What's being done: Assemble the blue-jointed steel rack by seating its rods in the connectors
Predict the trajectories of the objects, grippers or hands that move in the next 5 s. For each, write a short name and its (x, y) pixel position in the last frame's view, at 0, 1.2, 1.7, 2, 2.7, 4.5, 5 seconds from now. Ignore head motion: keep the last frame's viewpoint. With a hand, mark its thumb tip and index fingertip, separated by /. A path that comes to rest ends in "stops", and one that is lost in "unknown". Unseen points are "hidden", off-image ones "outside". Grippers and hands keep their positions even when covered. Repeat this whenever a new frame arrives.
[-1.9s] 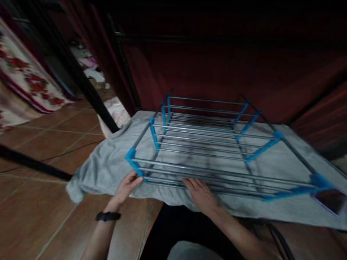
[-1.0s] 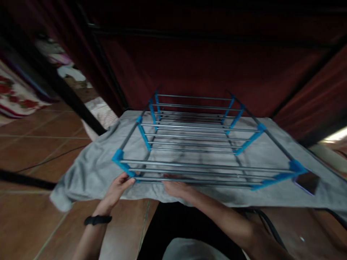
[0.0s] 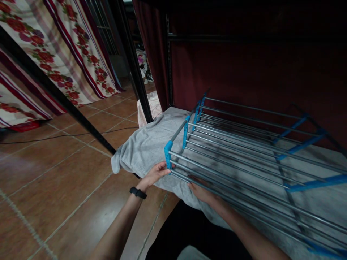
steel rack with blue connectors: (233, 155) (233, 157) (234, 155) (235, 155) (235, 157) (228, 150) (231, 152)
thin steel rod: (222, 197) (223, 200) (224, 200) (225, 200) (224, 204) (218, 194) (222, 196)
left hand: (171, 172)/(174, 167) (174, 176)/(175, 171) (175, 176)/(175, 172) (174, 176)/(175, 172) (174, 178)/(175, 172) (176, 179)/(171, 174) unknown

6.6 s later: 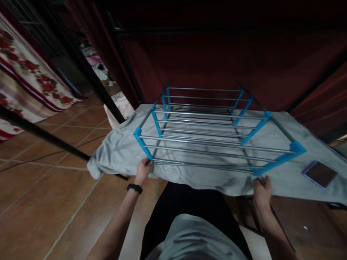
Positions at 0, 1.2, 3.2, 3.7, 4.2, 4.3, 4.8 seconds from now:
steel rack with blue connectors: (206, 131) (197, 130) stops
thin steel rod: (202, 167) (196, 164) stops
left hand: (152, 162)/(153, 162) (147, 159)/(145, 150) (142, 147)/(147, 149) unknown
right hand: (255, 180)/(259, 174) (180, 162)/(173, 157) (149, 157)/(149, 154) (150, 155)/(148, 154) (150, 156)/(148, 154) stops

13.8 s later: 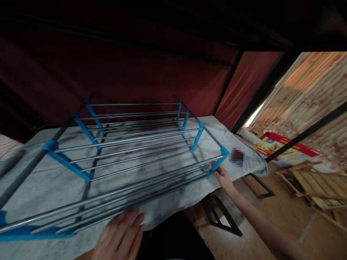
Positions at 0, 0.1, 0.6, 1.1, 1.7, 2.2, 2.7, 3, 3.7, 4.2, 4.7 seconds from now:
left hand: (134, 237)/(145, 222) (160, 210)/(167, 194) (186, 180)/(194, 170) (191, 175)/(198, 170) (201, 175)/(203, 171) (198, 173)/(202, 173) (198, 173)/(203, 169) stops

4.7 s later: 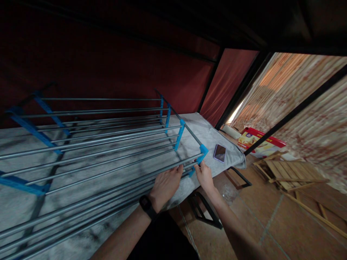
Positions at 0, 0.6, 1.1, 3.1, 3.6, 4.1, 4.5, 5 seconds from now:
steel rack with blue connectors: (120, 152) (121, 151) (120, 152) (124, 158) (120, 157) (115, 157) (111, 154) (123, 156)
thin steel rod: (125, 206) (125, 206) (127, 206) (135, 208) (135, 208) (135, 208) hidden hidden
left hand: (177, 174)/(183, 168) (177, 174)/(182, 168) (165, 181)/(169, 174) (153, 190)/(155, 187) outside outside (24, 205)/(31, 192) (39, 203)/(43, 194)

